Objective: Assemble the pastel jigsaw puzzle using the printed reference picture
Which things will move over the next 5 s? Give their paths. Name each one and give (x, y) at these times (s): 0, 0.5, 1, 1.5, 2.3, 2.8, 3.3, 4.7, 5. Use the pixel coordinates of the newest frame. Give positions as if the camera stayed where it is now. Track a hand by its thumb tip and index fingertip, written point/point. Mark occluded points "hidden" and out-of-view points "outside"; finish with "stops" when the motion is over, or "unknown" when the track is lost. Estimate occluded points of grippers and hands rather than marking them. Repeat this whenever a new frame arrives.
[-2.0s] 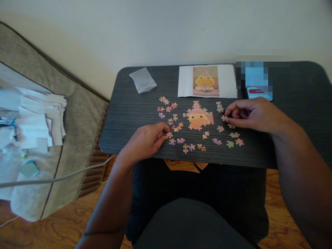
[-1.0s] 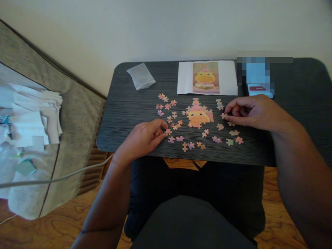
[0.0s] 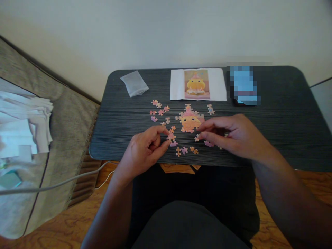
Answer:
pink jigsaw piece: (171, 137) (185, 149) (190, 145) (189, 140) (191, 140) (192, 140) (192, 138) (191, 134) (191, 134)
left hand: (168, 142)/(169, 137) (183, 154)/(184, 149) (191, 146)/(191, 154) (188, 140)/(185, 151) (194, 141)/(193, 150) (191, 143)/(191, 145) (185, 140)/(188, 140) (186, 136)/(186, 142) (186, 135)/(187, 141)
right hand: (199, 138)/(197, 136) (185, 155)/(185, 157) (192, 145)/(193, 151) (201, 140)/(196, 136) (192, 148)/(193, 146) (196, 144)/(194, 144) (199, 139)/(197, 140) (199, 134)/(199, 137) (198, 135)/(198, 137)

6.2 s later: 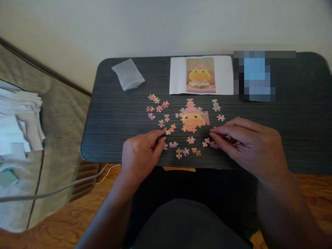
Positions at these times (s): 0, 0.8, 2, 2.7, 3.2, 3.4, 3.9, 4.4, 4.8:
orange jigsaw piece: (173, 127) (175, 128) (195, 132) (194, 132) (194, 132) (191, 138) (176, 141) (177, 138) (177, 138)
left hand: (162, 138)/(164, 133) (169, 131)/(170, 130) (190, 134)/(190, 133) (185, 135)/(185, 138) (183, 135)/(185, 137) (181, 141)/(183, 135) (171, 144)/(171, 144) (163, 137)/(165, 136) (143, 107)/(147, 103)
right hand: (216, 135)/(212, 135) (224, 134)/(224, 132) (203, 136)/(200, 136) (202, 136)/(201, 136) (203, 135)/(201, 136) (200, 140)/(198, 140) (203, 142)/(201, 142) (220, 134)/(218, 133) (236, 125)/(237, 125)

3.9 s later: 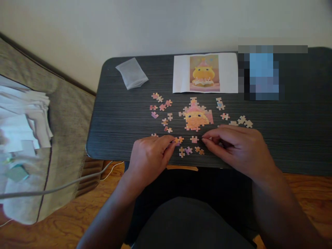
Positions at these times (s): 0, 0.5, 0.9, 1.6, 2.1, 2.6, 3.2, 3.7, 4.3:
left hand: (174, 143)/(174, 143) (166, 136)/(168, 135) (146, 106)/(150, 101) (163, 95)/(164, 97) (167, 98)/(166, 95) (168, 100)/(168, 98) (168, 98)/(168, 100) (170, 98)/(169, 99) (170, 104)/(171, 101)
right hand: (206, 141)/(205, 141) (223, 133)/(222, 132) (241, 124)/(241, 124) (239, 121)/(232, 114) (229, 109)/(218, 101) (220, 109)/(213, 108) (221, 106)/(214, 107) (223, 105)/(216, 106) (219, 108)/(214, 103)

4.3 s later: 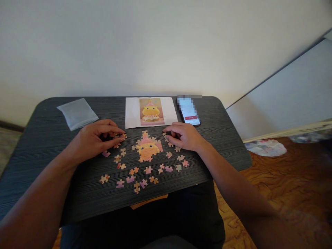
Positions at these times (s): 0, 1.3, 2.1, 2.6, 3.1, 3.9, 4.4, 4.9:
right hand: (168, 137)/(164, 133) (166, 136)/(164, 135) (167, 137)/(166, 140) (167, 137)/(166, 140) (167, 138)/(166, 140) (167, 137)/(166, 139) (168, 137)/(166, 139) (170, 136)/(166, 136)

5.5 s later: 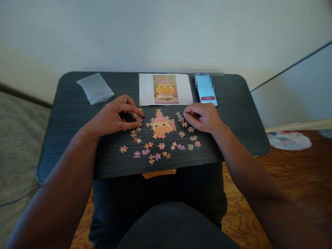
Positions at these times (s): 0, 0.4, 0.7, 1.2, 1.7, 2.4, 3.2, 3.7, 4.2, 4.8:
left hand: (141, 124)/(143, 116) (140, 121)/(142, 117) (139, 119)/(142, 114) (139, 117)/(141, 113) (138, 116)/(142, 114) (135, 114)/(141, 112) (136, 114)/(139, 112) (137, 113)/(136, 108) (133, 110)/(132, 107) (132, 113)/(132, 112)
right hand: (185, 116)/(185, 119) (187, 115)/(187, 118) (193, 110)/(193, 114) (207, 108)/(206, 113) (200, 134)/(203, 127) (203, 131)/(203, 126) (202, 132)/(198, 125) (182, 130)/(174, 130) (178, 123)/(170, 123) (177, 115)/(169, 118)

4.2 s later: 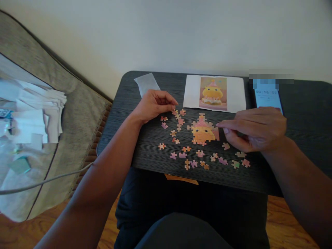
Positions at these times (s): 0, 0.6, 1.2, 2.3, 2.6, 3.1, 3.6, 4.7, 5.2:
left hand: (177, 110)/(176, 106) (175, 112)/(175, 111) (175, 123)/(174, 122) (174, 133)/(170, 128) (165, 146)/(164, 141) (160, 151)/(161, 145) (161, 149)/(162, 145) (163, 150)/(165, 142) (166, 149)/(169, 148)
right hand: (224, 131)/(215, 130) (226, 123)/(217, 124) (225, 120)/(220, 121) (229, 118)/(224, 119) (228, 118)/(224, 120) (229, 118)/(224, 118) (225, 116)/(223, 117) (227, 120)/(223, 116) (228, 119)/(223, 115)

